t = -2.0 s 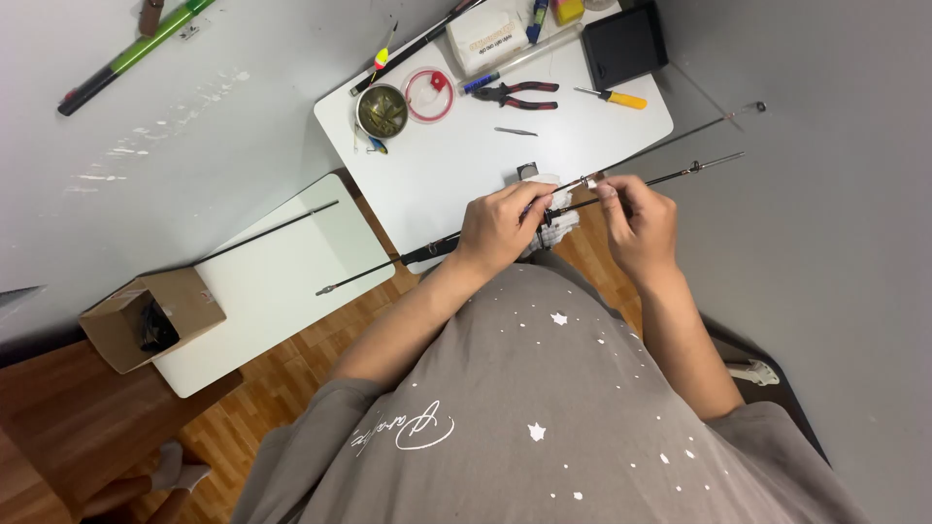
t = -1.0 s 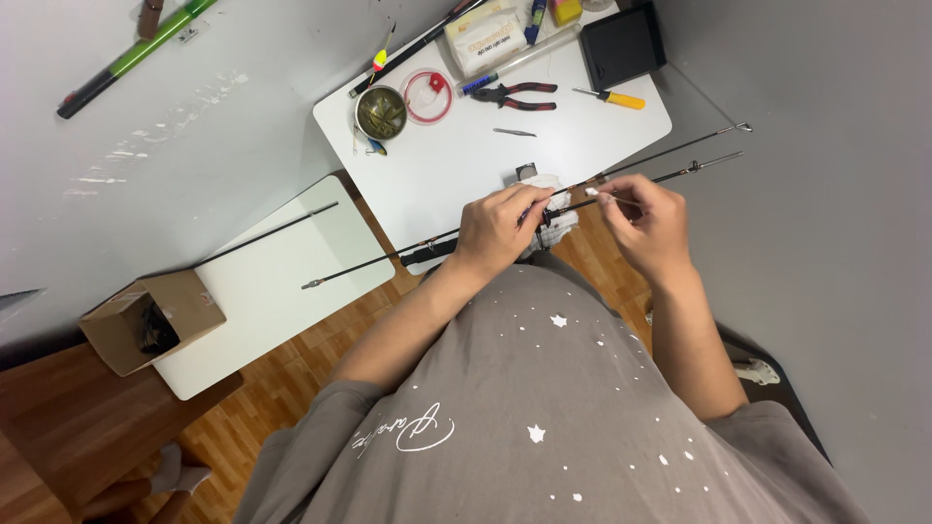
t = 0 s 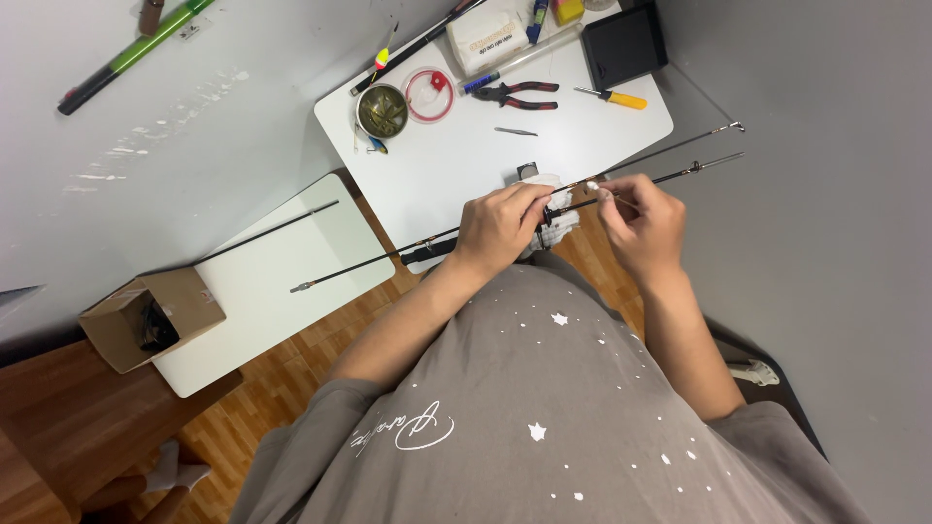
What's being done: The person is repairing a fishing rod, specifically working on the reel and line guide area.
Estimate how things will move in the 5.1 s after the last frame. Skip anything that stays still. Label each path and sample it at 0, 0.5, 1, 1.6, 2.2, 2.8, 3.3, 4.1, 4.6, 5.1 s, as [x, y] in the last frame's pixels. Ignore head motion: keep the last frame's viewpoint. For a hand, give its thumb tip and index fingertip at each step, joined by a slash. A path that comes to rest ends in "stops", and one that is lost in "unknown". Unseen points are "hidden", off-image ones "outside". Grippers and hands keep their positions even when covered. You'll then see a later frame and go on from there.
thin black fishing rod tip section: [530, 199] [536, 202] [545, 199] [554, 194] [550, 195] [565, 189] [624, 134] [547, 126] [554, 133] [563, 133]
cotton swab: [606, 194] [590, 197] [585, 198] [585, 200] [595, 196] [600, 174] [676, 98] [519, 176] [524, 176] [531, 180]
left hand: [545, 198]/[550, 190] [548, 200]/[550, 191] [550, 199]/[553, 191] [549, 199]/[552, 192] [549, 198]/[549, 191] [555, 204]/[555, 194] [514, 213]/[509, 206] [491, 185]/[500, 173] [504, 185]/[509, 173] [507, 185]/[517, 171]
right hand: [602, 189]/[607, 192] [584, 195]/[594, 204] [576, 194]/[588, 203] [575, 196]/[585, 196] [590, 188]/[599, 190] [592, 172]/[588, 169] [667, 95]/[659, 101] [520, 177]/[526, 173] [524, 176]/[534, 178] [530, 179]/[538, 179]

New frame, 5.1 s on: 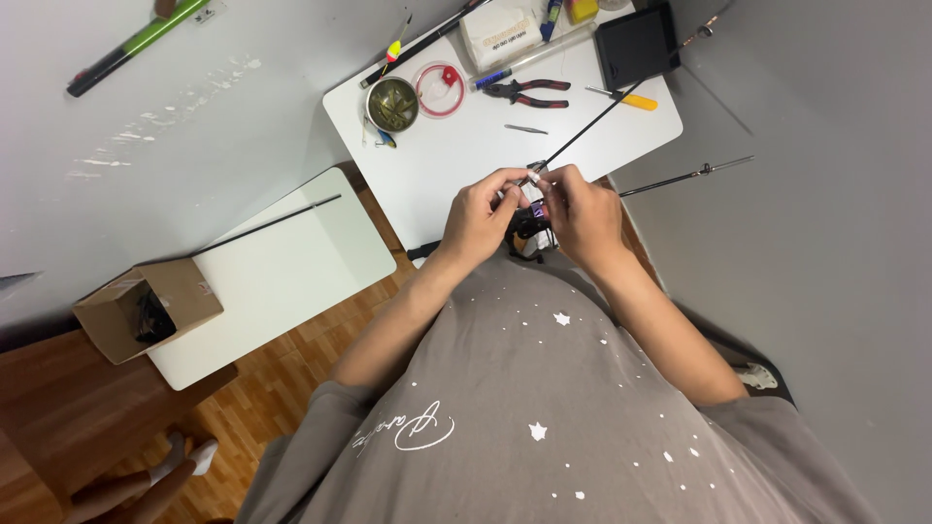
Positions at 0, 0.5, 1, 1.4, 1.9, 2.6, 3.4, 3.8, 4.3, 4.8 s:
thin black fishing rod tip section: [577, 137] [621, 135] [612, 135] [605, 137] [612, 141] [605, 137] [587, 137] stops
cotton swab: [542, 183] [551, 190] [555, 192] [556, 194] [557, 195] [570, 191] [549, 191] stops
right hand: [542, 182]/[550, 182] [555, 192]/[555, 188] [557, 194]/[562, 190] [559, 195]/[564, 192] [558, 197]/[562, 191] [566, 189]/[570, 189] [549, 196]/[562, 195] stops

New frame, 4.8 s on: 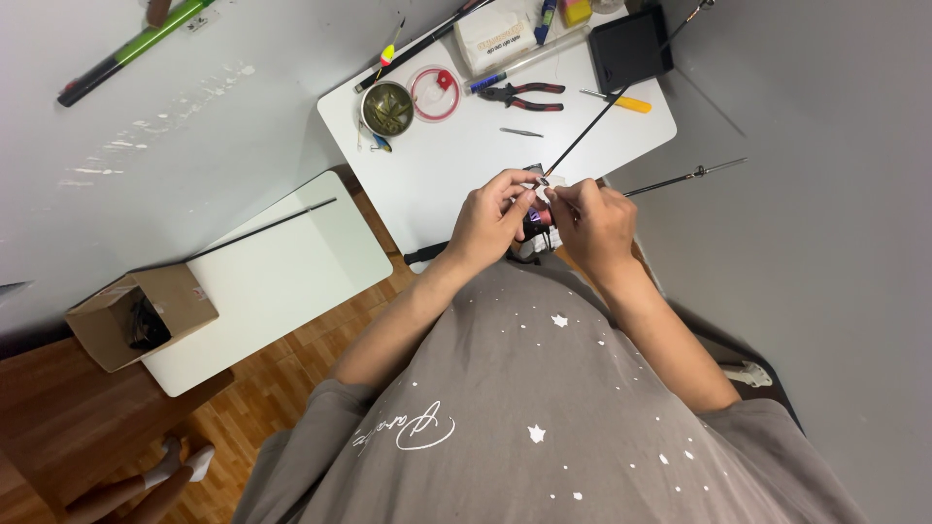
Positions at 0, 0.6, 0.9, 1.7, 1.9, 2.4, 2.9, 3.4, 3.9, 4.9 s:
thin black fishing rod tip section: [582, 134] [577, 132] [580, 134] [558, 121] [570, 130] [535, 121] [536, 86] [556, 76] [556, 73] [568, 71]
cotton swab: [552, 194] [552, 195] [552, 194] [549, 190] [538, 186] [533, 192] [503, 222] [510, 244] [518, 250] [523, 257]
left hand: [533, 194]/[541, 182] [532, 192]/[538, 177] [534, 193]/[538, 179] [519, 181]/[527, 168] [520, 190]/[531, 174] [500, 188]/[514, 156] [515, 137]/[522, 105] [536, 122]/[548, 93] [540, 121]/[550, 91] [548, 126]/[558, 93]
right hand: [547, 192]/[566, 197] [549, 190]/[566, 197] [548, 192]/[565, 197] [545, 191]/[562, 195] [537, 193]/[552, 195] [535, 192]/[545, 191] [508, 230]/[519, 224] [519, 247]/[530, 242] [524, 255]/[535, 251] [516, 268]/[512, 254]

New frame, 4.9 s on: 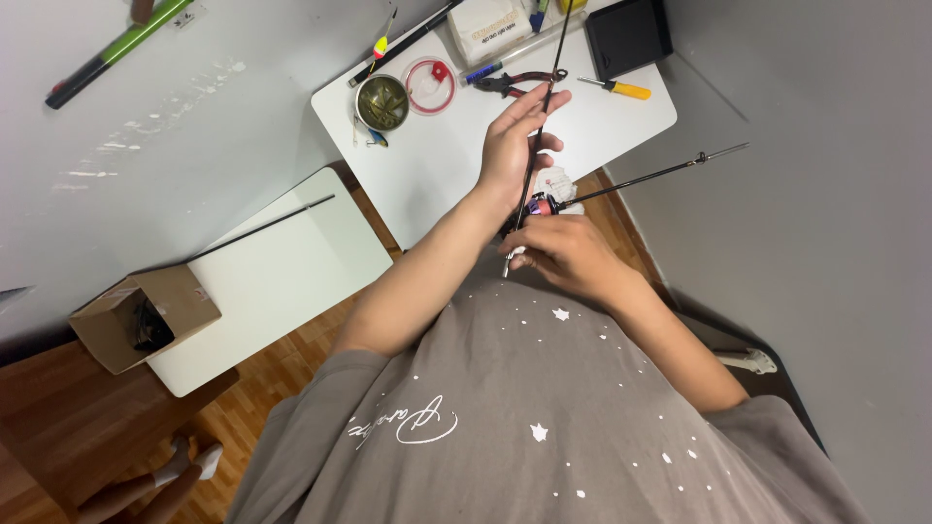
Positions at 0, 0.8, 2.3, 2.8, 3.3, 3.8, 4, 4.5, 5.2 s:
thin black fishing rod tip section: [558, 61] [566, 127] [565, 141] [566, 142] [568, 137] [568, 136] [560, 128] [558, 131] [531, 143]
cotton swab: [517, 252] [528, 242] [518, 209] [515, 211] [518, 213] [516, 208] [512, 204] [511, 204] [600, 180]
left hand: [539, 118]/[549, 84] [490, 219]/[514, 199] [504, 225]/[497, 214] [501, 224]/[503, 217] [502, 218]/[501, 215] [509, 224]/[491, 224] [499, 216]/[480, 230] [491, 210]/[488, 196] [423, 230]/[433, 217]
right hand: [510, 263]/[505, 248] [512, 234]/[509, 230] [527, 210]/[533, 201] [525, 214]/[528, 206] [528, 214]/[531, 206] [524, 211]/[527, 203] [522, 209]/[523, 199] [516, 208]/[517, 198] [605, 184]/[596, 172]

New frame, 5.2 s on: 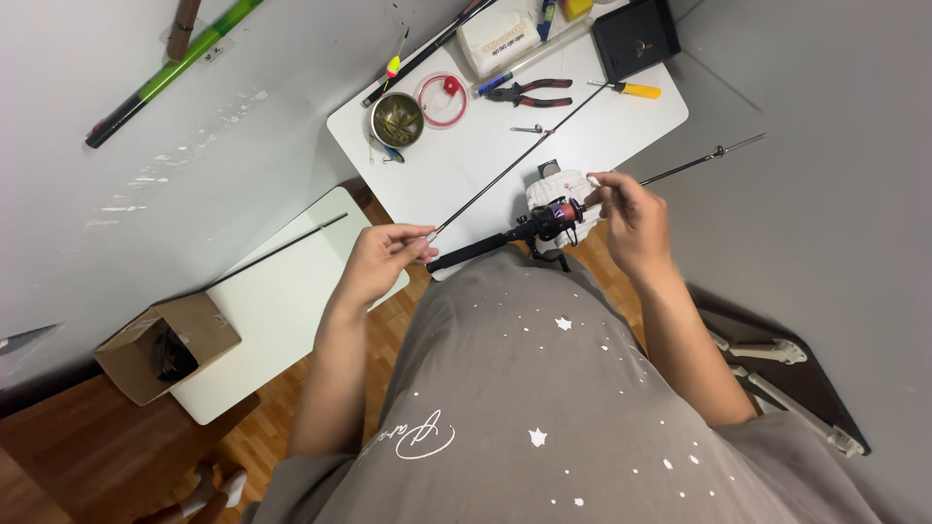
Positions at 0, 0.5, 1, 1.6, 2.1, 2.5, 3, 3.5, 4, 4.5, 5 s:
thin black fishing rod tip section: [527, 151] [565, 164] [543, 164] [560, 150] [558, 147] [537, 143] stops
cotton swab: [596, 183] [640, 178] [660, 195] [671, 235] [649, 218] [599, 147] [562, 100] [557, 118] stops
fishing rod handle section with reel: [552, 220] [552, 220] [552, 220] [552, 220] [552, 220] [552, 220] [552, 220] [552, 220] [528, 221] stops
metal vise handle: hidden hidden hidden hidden hidden hidden hidden hidden [556, 252] [553, 249] [575, 236]
left hand: [424, 242]/[434, 229] [407, 258]/[414, 252] [398, 242]/[404, 236] [422, 228]/[420, 225] [424, 222]/[420, 216] [426, 230]/[416, 217] [436, 251]/[428, 236] [466, 247]/[461, 219] [502, 237]/[500, 227] stops
right hand: [601, 188]/[592, 176] [642, 180]/[637, 178] [664, 201]/[660, 192] [672, 238]/[669, 231] [654, 226]/[648, 210] [608, 151]/[599, 134] [572, 101]/[562, 98] [624, 146]/[623, 145] [564, 232]/[548, 233] [549, 236]/[539, 234] [583, 230]/[590, 223]

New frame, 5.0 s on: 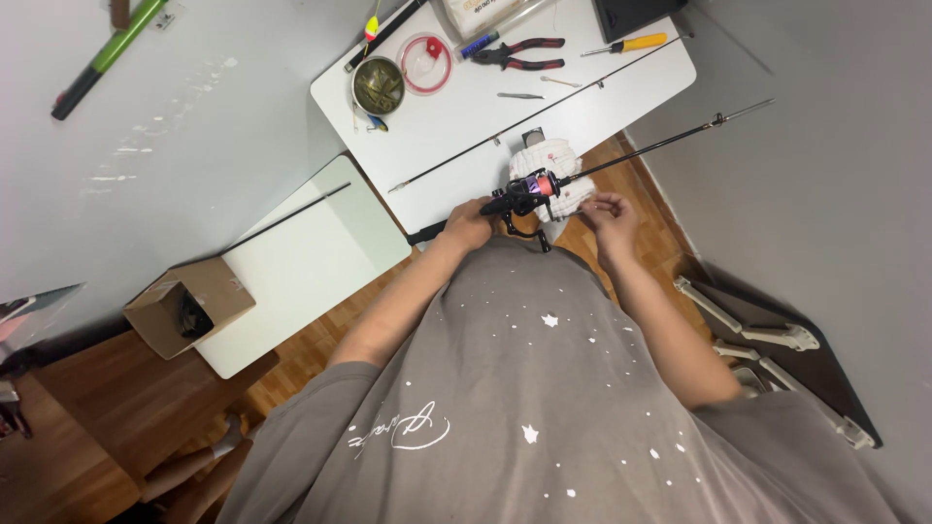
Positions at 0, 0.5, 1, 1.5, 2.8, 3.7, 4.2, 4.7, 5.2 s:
metal vise handle: [580, 213] [560, 224] [555, 224] [559, 222] [585, 209] [571, 218] [579, 207] [562, 218] hidden
left hand: [498, 213]/[498, 204] [497, 216]/[500, 206] [494, 212]/[498, 205] [495, 210]/[498, 200] [491, 210]/[496, 205] [490, 204]/[495, 201] [485, 210]/[490, 195] [485, 209]/[500, 182] [490, 208]/[499, 193]
right hand: [587, 206]/[596, 197] [560, 234]/[552, 220] [575, 205]/[554, 223] [565, 215]/[557, 215] [567, 237]/[575, 205] [566, 217]/[563, 214] [600, 192]/[583, 199] [559, 206]/[554, 199] [535, 213]/[523, 221]

